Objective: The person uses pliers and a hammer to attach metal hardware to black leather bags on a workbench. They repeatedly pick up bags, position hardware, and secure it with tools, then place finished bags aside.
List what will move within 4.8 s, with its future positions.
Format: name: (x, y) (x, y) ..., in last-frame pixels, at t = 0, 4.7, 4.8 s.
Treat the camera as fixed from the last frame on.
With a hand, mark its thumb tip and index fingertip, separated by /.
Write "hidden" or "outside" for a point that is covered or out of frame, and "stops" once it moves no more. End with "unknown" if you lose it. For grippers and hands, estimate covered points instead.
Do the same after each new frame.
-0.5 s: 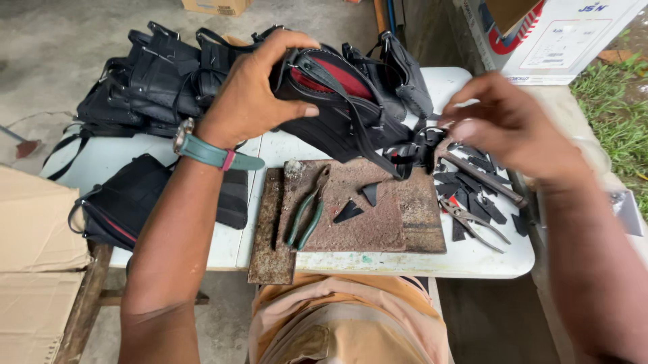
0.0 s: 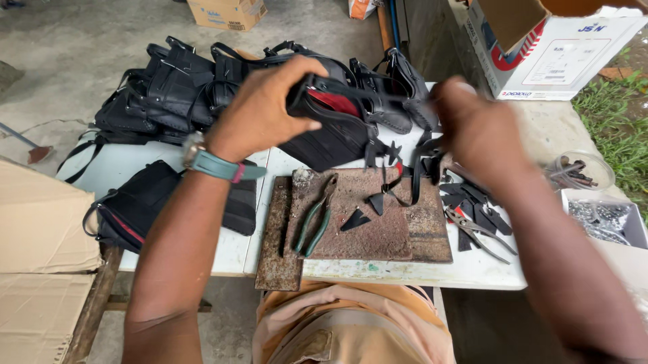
black leather bag with red lining and strap: (330, 123) (415, 10) (435, 17)
left hand: (318, 126)/(319, 75) (400, 0)/outside (428, 12)/(417, 8)
right hand: (438, 103)/(447, 98) (576, 13)/outside (472, 98)/(486, 74)

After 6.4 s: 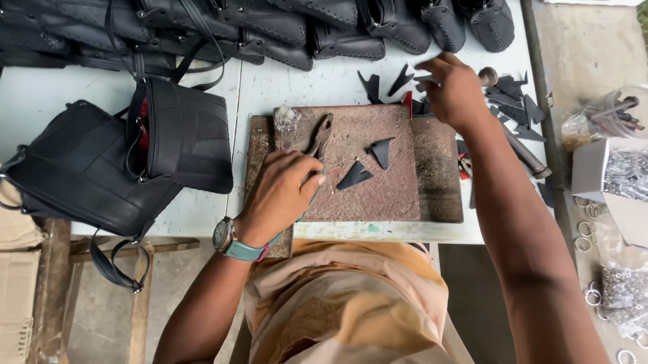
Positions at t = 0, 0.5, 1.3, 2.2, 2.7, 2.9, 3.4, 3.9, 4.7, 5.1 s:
green-handled pliers: (316, 150) (312, 164) (288, 150) stops
steel slip-joint pliers: (488, 184) (488, 184) (485, 181) (501, 193) (478, 174) (478, 174) (488, 185) (434, 193) (416, 177) (416, 178)
rusty claw hammer: (516, 140) (486, 113) (497, 126) stops
small metal ring: hidden hidden hidden (350, 157) (352, 157) (353, 157) (356, 156) (378, 148) (390, 141) (390, 143)
left hand: (321, 176)/(316, 168) (318, 210)/(306, 173) (272, 178)/(269, 163) (332, 176)/(335, 175) (340, 148)/(350, 154) (328, 146)/(333, 151) (351, 156)/(352, 157) (373, 150)/(375, 145) (383, 148)/(384, 142) (384, 148)/(385, 143)
right hand: (423, 82)/(417, 66) (489, 159)/(496, 135) (490, 200)/(498, 175) (487, 206)/(483, 216) (456, 188)/(454, 200) (457, 188)/(453, 200) (463, 198)/(463, 213) (419, 207)/(405, 227) (387, 189)/(389, 194) (390, 190)/(389, 192)

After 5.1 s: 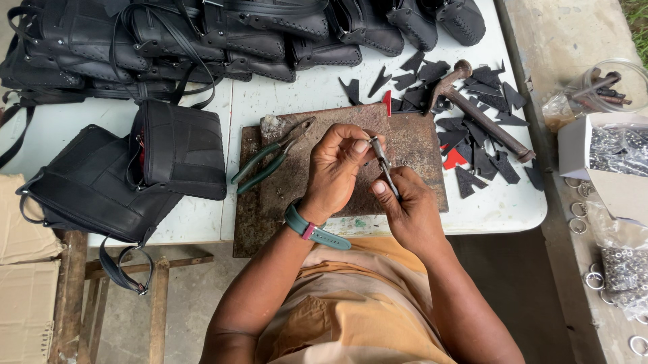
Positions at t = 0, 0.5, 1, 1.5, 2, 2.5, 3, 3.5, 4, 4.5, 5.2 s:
green-handled pliers: (272, 153) (272, 153) (272, 153) (272, 153) (272, 153) (272, 153) (272, 153) (287, 145) (323, 187) (347, 181) (352, 184)
steel slip-joint pliers: (384, 168) (394, 162) (414, 151) (424, 154) (424, 153) (423, 154) (433, 156) (438, 160) (432, 155) stops
small metal ring: (371, 140) (366, 140) (382, 137) (402, 132) (403, 131) (403, 132) (413, 134) (421, 141) (401, 147) (397, 146) (401, 150)
left hand: (363, 145)/(364, 140) (360, 144)/(362, 141) (377, 140)/(377, 143) (392, 137)/(396, 139) (394, 137)/(398, 138) (393, 138)/(400, 139) (378, 139)/(380, 133) (284, 172)/(279, 148) (316, 216)/(331, 204) (327, 217)/(344, 194) (326, 220)/(345, 201)
right hand: (374, 185)/(377, 188) (391, 178)/(413, 187) (421, 168)/(444, 176) (420, 172)/(440, 172) (420, 172)/(441, 170) (420, 172)/(439, 171) (422, 171)/(456, 181) (428, 171)/(452, 171) (445, 162)/(453, 151) (456, 157)/(459, 141) (464, 162)/(463, 140)

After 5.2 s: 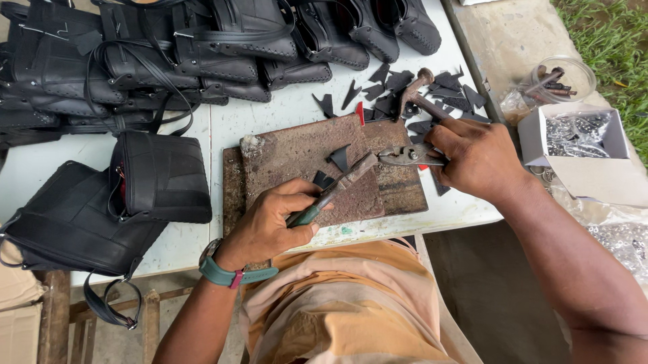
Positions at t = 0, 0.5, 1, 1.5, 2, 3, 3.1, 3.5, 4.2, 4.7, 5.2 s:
green-handled pliers: (332, 190) (333, 192) (333, 192) (332, 207) (338, 193) (343, 193) (346, 194) (331, 182) (258, 195) stops
steel slip-joint pliers: (409, 156) (411, 156) (412, 157) (398, 175) (424, 158) (427, 152) (426, 149) (410, 141) (383, 167) (383, 173) (378, 173)
small metal ring: (377, 155) (378, 156) (378, 156) (365, 185) (390, 158) (392, 156) (393, 154) (382, 138) (356, 165) (356, 168) (352, 162)
left hand: (313, 229)/(329, 208) (314, 230)/(329, 209) (314, 233)/(328, 211) (322, 229)/(323, 222) (316, 234)/(327, 214) (325, 230)/(329, 227) (331, 233)/(338, 228) (328, 219)/(323, 214) (357, 181)/(349, 168) (353, 175)/(351, 164) (347, 170)/(344, 158)
right hand: (437, 160)/(433, 139) (440, 160)/(434, 140) (439, 156)/(435, 140) (432, 167)/(427, 156) (449, 157)/(444, 140) (451, 151)/(451, 136) (449, 147)/(455, 135) (423, 144)/(426, 138) (397, 173)/(395, 162) (397, 180)/(391, 169) (382, 182)/(387, 175)

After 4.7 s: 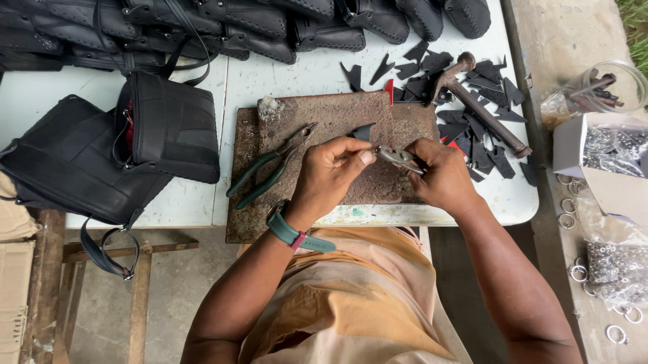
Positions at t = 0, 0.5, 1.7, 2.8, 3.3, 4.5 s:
steel slip-joint pliers: (401, 160) (396, 159) (402, 140) (413, 166) (403, 153) (404, 158)
small metal ring: (376, 151) (373, 143) (381, 121) (389, 157) (379, 140) (379, 143)
left hand: (373, 157)/(373, 145) (368, 151)/(368, 138) (375, 134)/(373, 116) (383, 155)/(388, 157) (373, 148)/(376, 138) (370, 148)/(369, 138)
right hand: (414, 169)/(409, 157) (398, 169)/(405, 162) (405, 148)/(420, 147) (402, 179)/(415, 183) (397, 166)/(414, 168) (398, 174)/(407, 166)

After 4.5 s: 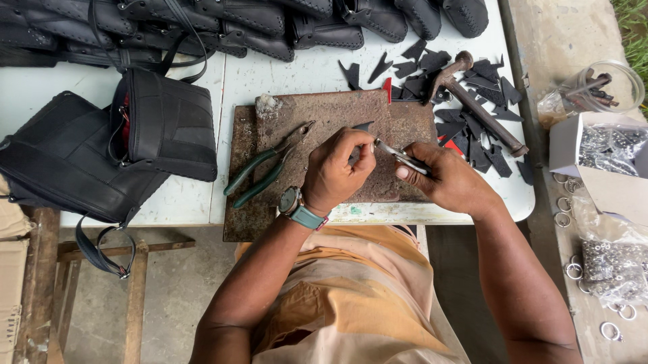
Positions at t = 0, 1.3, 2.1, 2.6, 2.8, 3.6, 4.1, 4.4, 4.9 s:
small black leather bag with red lining: (167, 124) (167, 124) (167, 124) (167, 124) (167, 124) (177, 119) (312, 103) (373, 144) (377, 142)
steel slip-joint pliers: (402, 157) (422, 158) (408, 141) (390, 141) (390, 139) (384, 112) (451, 105) (462, 108) (459, 99)
black triangular leather tab: (362, 126) (355, 145) (356, 129) (353, 131) (350, 131) (348, 104) (417, 100) hidden hidden
small metal ring: (377, 142) (405, 139) (390, 122) (366, 121) (365, 119) hidden hidden hidden hidden
left hand: (369, 146)/(367, 137) (349, 145)/(349, 145) (357, 125)/(358, 114) (353, 135)/(357, 116) (351, 135)/(355, 124) (189, 135)/(166, 133) (280, 159)/(283, 150) (332, 177)/(341, 157) (342, 167)/(342, 107)
right hand: (396, 173)/(405, 165) (420, 168)/(436, 168) (404, 154)/(418, 154) (387, 151)/(406, 152) (389, 150)/(409, 154) (372, 122)/(385, 136) (406, 125)/(436, 97) (426, 122)/(432, 115) (428, 119)/(431, 112)

